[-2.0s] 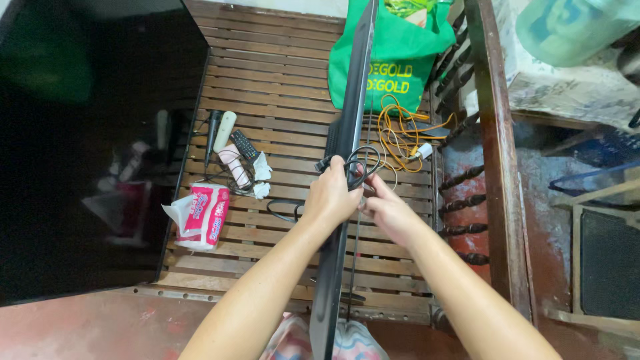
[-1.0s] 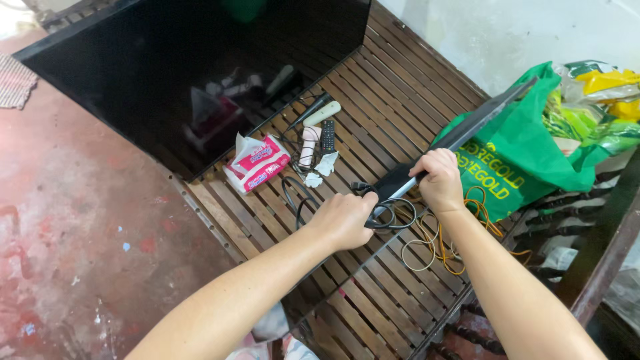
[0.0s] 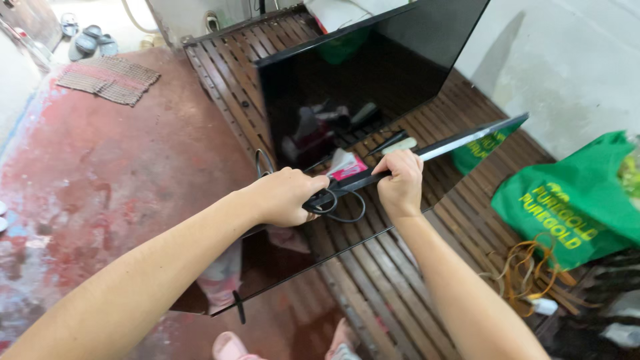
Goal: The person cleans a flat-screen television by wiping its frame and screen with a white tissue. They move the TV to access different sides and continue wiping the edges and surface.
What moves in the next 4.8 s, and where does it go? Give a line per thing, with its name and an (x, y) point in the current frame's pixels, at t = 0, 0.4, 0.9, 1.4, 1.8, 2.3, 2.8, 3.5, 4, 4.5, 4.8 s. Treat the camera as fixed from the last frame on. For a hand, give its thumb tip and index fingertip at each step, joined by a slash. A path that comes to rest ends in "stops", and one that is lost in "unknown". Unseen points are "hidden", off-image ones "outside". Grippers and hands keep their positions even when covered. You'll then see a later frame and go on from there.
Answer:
slim black flat-screen TV: (345, 210) (232, 215) (118, 232) (76, 199) (93, 128) (199, 35) outside (303, 5) outside (316, 7) (314, 12)
black power cord: (332, 204) (228, 205) (119, 211) (79, 171) (110, 95) (205, 8) outside outside (303, 4) stops
left hand: (313, 216)/(318, 195) (204, 217)/(211, 198) (77, 230)/(89, 205) (37, 184)/(47, 162) (75, 105)/(81, 84) (187, 14)/outside outside (290, 1)/outside (295, 8)/outside (297, 8)/outside (301, 8)/outside
right hand: (388, 174)/(381, 173) (293, 179)/(284, 181) (188, 187)/(178, 187) (145, 146)/(134, 147) (168, 73)/(162, 74) outside outside outside outside (325, 3)/(357, 6) (326, 2)/outside

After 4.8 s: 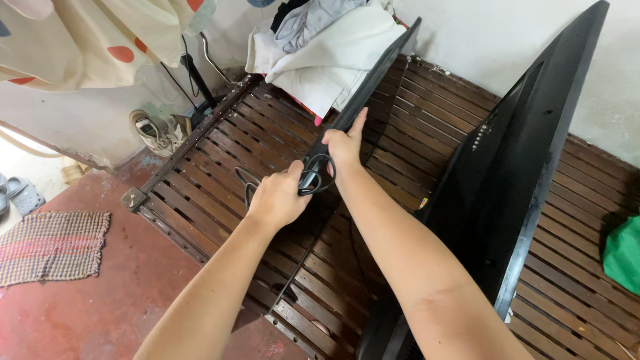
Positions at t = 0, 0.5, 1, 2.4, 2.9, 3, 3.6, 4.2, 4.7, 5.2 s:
slim black flat-screen TV: (320, 170) (322, 162) (319, 166) (334, 169) (324, 191) (323, 184) (317, 213) stops
black power cord: (314, 175) (323, 176) (320, 178) (327, 191) (294, 181) (275, 170) (225, 217) stops
left hand: (309, 190)/(299, 172) (312, 192)/(305, 171) (310, 195)/(305, 172) (324, 203)/(315, 186) (313, 200)/(288, 186) (289, 187)/(266, 175) (285, 188)/(263, 144) (489, 294)/(483, 243) (498, 333)/(527, 288) outside/(506, 342)
right hand: (327, 141)/(364, 110) (336, 141)/(379, 115) (336, 144)/(375, 116) (346, 153)/(383, 119) (358, 151)/(373, 143) (357, 151)/(373, 149) (312, 197)/(357, 182) (479, 319)/(520, 289) (513, 355)/(512, 324) outside/(515, 359)

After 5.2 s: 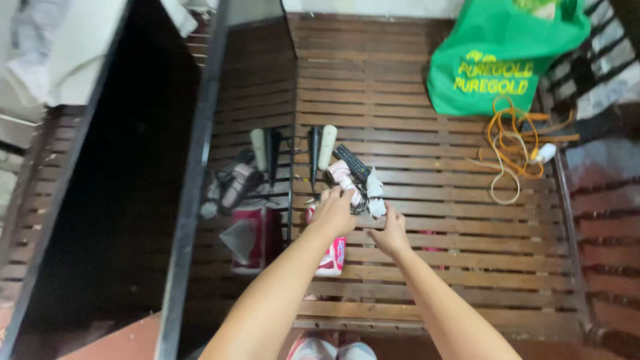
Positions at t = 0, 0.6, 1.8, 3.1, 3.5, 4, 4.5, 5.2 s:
large thick black TV: (235, 180) (235, 180) (235, 180) (220, 156) (237, 136) (225, 137) (216, 137) (229, 134)
crumpled white tissue wad: (375, 194) (363, 203) (554, 183) stops
left hand: (350, 219)/(352, 190) (366, 231)/(374, 194) (492, 223)/(484, 205) (207, 165)/(171, 123) (232, 167)/(198, 119) (224, 188)/(192, 136) (215, 189)/(179, 139) (226, 190)/(190, 135)
right hand: (368, 232)/(387, 202) (395, 270)/(411, 258) (518, 223)/(537, 235) (230, 144)/(235, 133) (203, 107)/(238, 81) (205, 127)/(229, 72) (247, 91)/(205, 59) (235, 92)/(226, 100)

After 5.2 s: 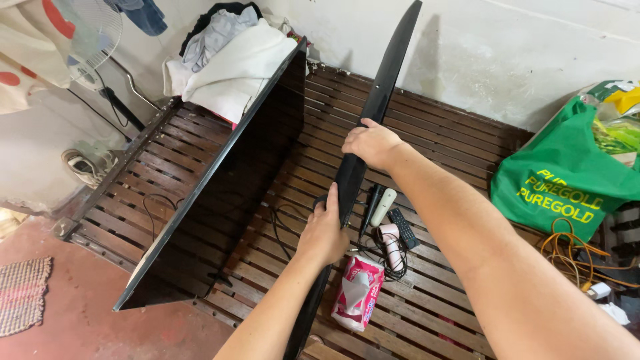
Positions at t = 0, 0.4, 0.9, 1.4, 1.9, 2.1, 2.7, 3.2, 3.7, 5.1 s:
large thick black TV: (348, 185) (363, 192) (394, 205) (392, 206) (394, 205) (396, 208) (395, 207) (382, 208) (323, 217) (323, 217)
pink hair dryer: (392, 246) (392, 246) (392, 246) (392, 246) (392, 246) (392, 246) (392, 246) (392, 246) hidden (453, 312)
black microphone: (370, 207) (370, 207) hidden hidden hidden hidden hidden hidden hidden (425, 256)
left hand: (341, 236)/(329, 182) (359, 246)/(351, 190) (400, 274)/(400, 215) (398, 262)/(404, 210) (433, 248)/(426, 196) (436, 242)/(432, 190) (451, 251)/(443, 199) (455, 256)/(447, 214) (492, 295)/(518, 265) (417, 276)/(416, 256)
right hand: (362, 152)/(350, 154) (387, 164)/(371, 162) (435, 191)/(415, 185) (443, 200)/(461, 162) (428, 187)/(458, 157) (431, 181)/(458, 152) (453, 212)/(462, 185) (458, 249)/(461, 216) (476, 281)/(469, 260) (443, 325)/(467, 318)

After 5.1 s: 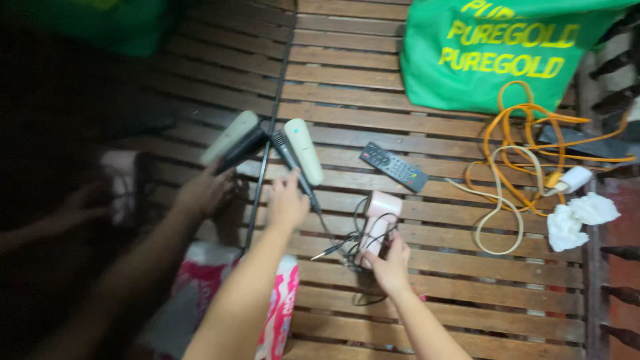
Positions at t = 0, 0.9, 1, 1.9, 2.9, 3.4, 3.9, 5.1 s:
pink paper towel pack: (278, 310) (278, 310) (278, 310) (278, 310) (278, 310) (247, 326) (494, 348) outside
pink hair dryer: (378, 226) (390, 222) (412, 219) (439, 270) outside outside stops
black microphone: (291, 163) (309, 151) (320, 156) (409, 257) outside stops
white remote-shaped device: (304, 151) (323, 156) (335, 160) (414, 250) outside stops
black remote control: (394, 167) (394, 167) (394, 167) (422, 279) outside outside stops
left hand: (305, 198)/(296, 169) (318, 187)/(298, 133) (331, 193)/(303, 137) (400, 283)/(377, 232) outside/(438, 355) (268, 339)/(252, 322) outside unknown
right hand: (363, 252)/(396, 228) (375, 255)/(394, 230) (392, 248)/(408, 224) (400, 292)/(420, 267) outside outside outside unknown

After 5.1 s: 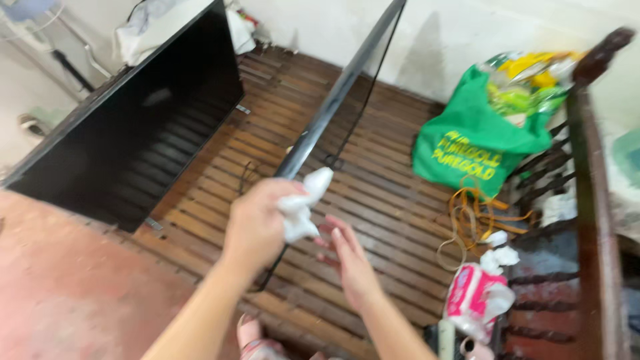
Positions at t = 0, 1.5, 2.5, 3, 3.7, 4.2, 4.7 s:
large thick black TV: (325, 135) (270, 168) (288, 155) (301, 140) (306, 140) (317, 149) (282, 131)
white tissue sheet: (303, 205) (238, 233) (297, 136) (319, 116) (338, 96) (358, 108) (301, 109)
left hand: (275, 208)/(302, 187) (231, 269)/(247, 250) (294, 122)/(295, 125) (290, 115)/(296, 109) (300, 118)/(305, 105) (309, 116)/(316, 101) (298, 130)/(310, 130)
right hand: (338, 231)/(327, 219) (283, 193)/(301, 189) (298, 119)/(311, 115) (322, 109)/(329, 101) (342, 91)/(346, 86) (361, 104)/(373, 103) (311, 107)/(316, 112)

